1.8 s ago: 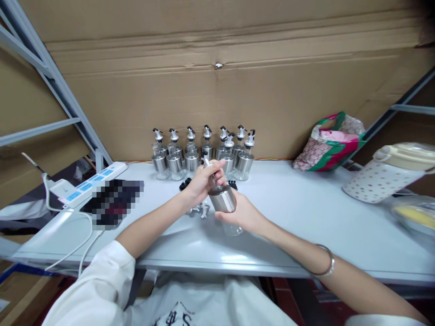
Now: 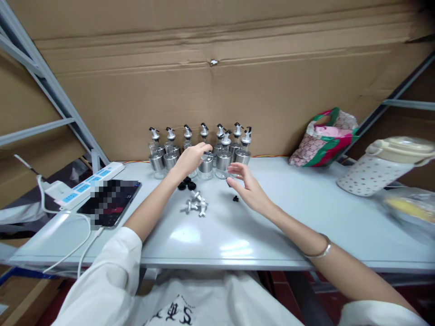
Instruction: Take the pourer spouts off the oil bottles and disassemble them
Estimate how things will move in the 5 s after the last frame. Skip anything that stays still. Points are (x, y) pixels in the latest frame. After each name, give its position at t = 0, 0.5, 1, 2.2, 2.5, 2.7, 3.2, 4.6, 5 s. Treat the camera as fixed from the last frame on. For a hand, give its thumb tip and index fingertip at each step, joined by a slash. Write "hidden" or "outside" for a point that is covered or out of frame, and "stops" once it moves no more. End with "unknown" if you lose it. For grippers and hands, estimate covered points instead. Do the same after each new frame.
silver pourer spout: (205, 151) (206, 154) (215, 212) (214, 217) (215, 221) (217, 230) (219, 231) (220, 225) (219, 225)
black spout lever: (204, 150) (207, 150) (219, 206) (220, 211) (221, 215) (223, 223) (225, 222) (235, 182) (234, 183)
left hand: (199, 155)/(212, 152) (213, 157)/(210, 155) (229, 223)/(209, 217) (221, 222)/(223, 233) (232, 235)/(220, 239) (234, 246)/(214, 240) (233, 245)/(224, 244) (234, 240)/(226, 234) (234, 240)/(226, 233)
right hand: (228, 178)/(231, 167) (228, 179)/(228, 170) (217, 212)/(224, 212) (218, 222)/(222, 210) (215, 224)/(230, 215) (216, 229)/(231, 219) (220, 222)/(231, 219) (241, 185)/(235, 187) (239, 187)/(229, 185)

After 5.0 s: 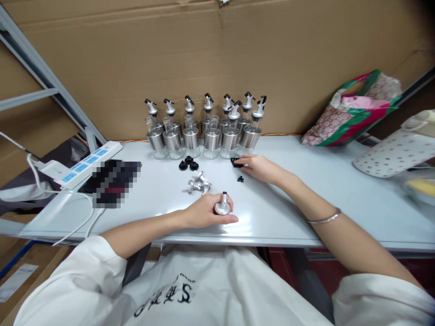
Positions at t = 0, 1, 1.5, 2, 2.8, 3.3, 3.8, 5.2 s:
silver pourer spout: (222, 206) (222, 195) (223, 197) (224, 198) (224, 190) (231, 178) (232, 178) (219, 186)
small black spout cap: (225, 193) (220, 184) (221, 186) (224, 187) hidden hidden hidden hidden
black rubber spout stopper: hidden hidden (225, 210) (225, 209) (222, 198) (229, 186) (230, 185) hidden
left hand: (237, 220)/(229, 213) (229, 202)/(226, 206) (227, 201)/(226, 209) (224, 201)/(227, 213) (223, 194)/(226, 198) (207, 187)/(206, 186) (201, 179)/(200, 181) (225, 192)/(225, 188)

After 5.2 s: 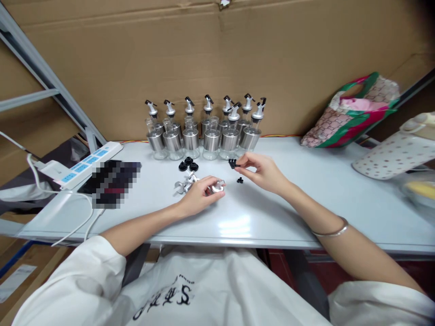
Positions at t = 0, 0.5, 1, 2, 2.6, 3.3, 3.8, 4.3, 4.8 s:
small black spout cap: hidden (242, 169) (244, 176) (239, 177) (239, 179) (238, 180) (242, 178) (241, 178) hidden
right hand: (237, 169)/(242, 170) (245, 171)/(242, 171) (247, 174)/(246, 180) (244, 175)/(238, 178) (246, 182)/(234, 178) (239, 182)/(234, 185) (244, 181)/(237, 179) (242, 180)/(237, 177) (223, 195)/(223, 188)

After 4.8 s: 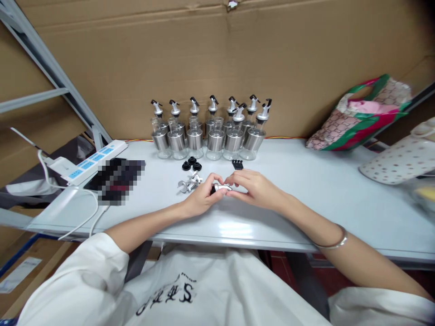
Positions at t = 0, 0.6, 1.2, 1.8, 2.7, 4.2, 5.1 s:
silver pourer spout: (220, 187) (226, 187) (223, 187) (225, 185) (231, 189) (227, 196) (231, 189)
black rubber spout stopper: (213, 188) (220, 187) (219, 186) (219, 184) (222, 189) (218, 194) (221, 188)
left hand: (226, 189)/(223, 186) (223, 193)/(218, 187) (216, 185)/(210, 188) (218, 185)/(213, 183) (222, 196)/(223, 185) (221, 202)/(214, 195) (224, 192)/(219, 190)
right hand: (227, 195)/(226, 188) (231, 184)/(243, 198) (228, 190)/(237, 201) (228, 186)/(236, 198) (230, 180)/(245, 197) (225, 201)/(233, 207) (232, 193)/(237, 192)

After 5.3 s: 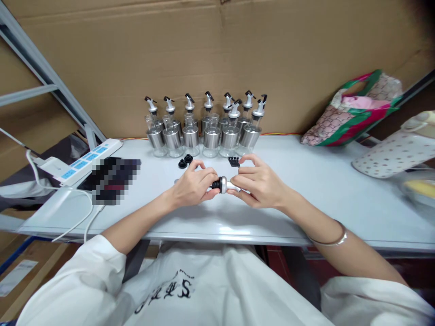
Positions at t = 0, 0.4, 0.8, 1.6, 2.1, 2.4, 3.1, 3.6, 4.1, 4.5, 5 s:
silver pourer spout: (226, 185) (228, 187) (227, 187) (230, 169) (224, 180) (217, 191) (201, 187) (199, 187) (195, 183) (192, 180) (192, 180)
black rubber spout stopper: (217, 185) (218, 187) (217, 185) (176, 150) (176, 158) stops
left hand: (220, 191)/(217, 185) (220, 196)/(216, 184) (216, 194)/(215, 181) (171, 151)/(175, 155) (175, 161)/(176, 158) (177, 156)/(181, 152) (202, 197)/(205, 175) (201, 194)/(197, 186) (198, 193)/(201, 185) (204, 148)/(214, 130) (208, 132)/(211, 115)
right hand: (228, 191)/(235, 192) (228, 192)/(241, 199) (229, 190)/(243, 205) (232, 175)/(240, 190) (227, 184)/(224, 185) (222, 189)/(217, 187) (224, 197)/(205, 194) (221, 200)/(204, 194) (223, 194)/(209, 189) (244, 119)/(244, 107) (225, 118)/(227, 113)

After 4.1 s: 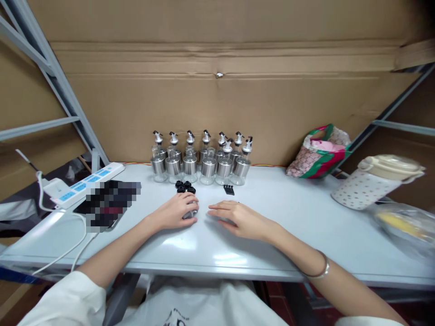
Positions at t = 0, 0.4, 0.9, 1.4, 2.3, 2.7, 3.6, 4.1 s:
glass oil bottle with steel sleeve: (224, 168) (224, 168) (222, 169) (219, 176) (214, 220) (213, 224) (217, 218) (227, 202)
silver pourer spout with black lever: (228, 146) (228, 146) (225, 147) (225, 152) (217, 184) (219, 191) (235, 199) (246, 177)
left hand: (196, 220)/(199, 212) (203, 176)/(212, 162) (206, 162)/(209, 149) (224, 170)/(221, 159) (214, 191)/(225, 182) (215, 194)/(227, 193) (231, 211)/(224, 190) (235, 229)/(223, 197)
right hand: (220, 222)/(207, 216) (237, 155)/(236, 145) (221, 152)/(223, 148) (224, 158)/(222, 155) (217, 191)/(205, 184) (219, 198)/(210, 189) (225, 212)/(225, 203) (229, 183)/(233, 182)

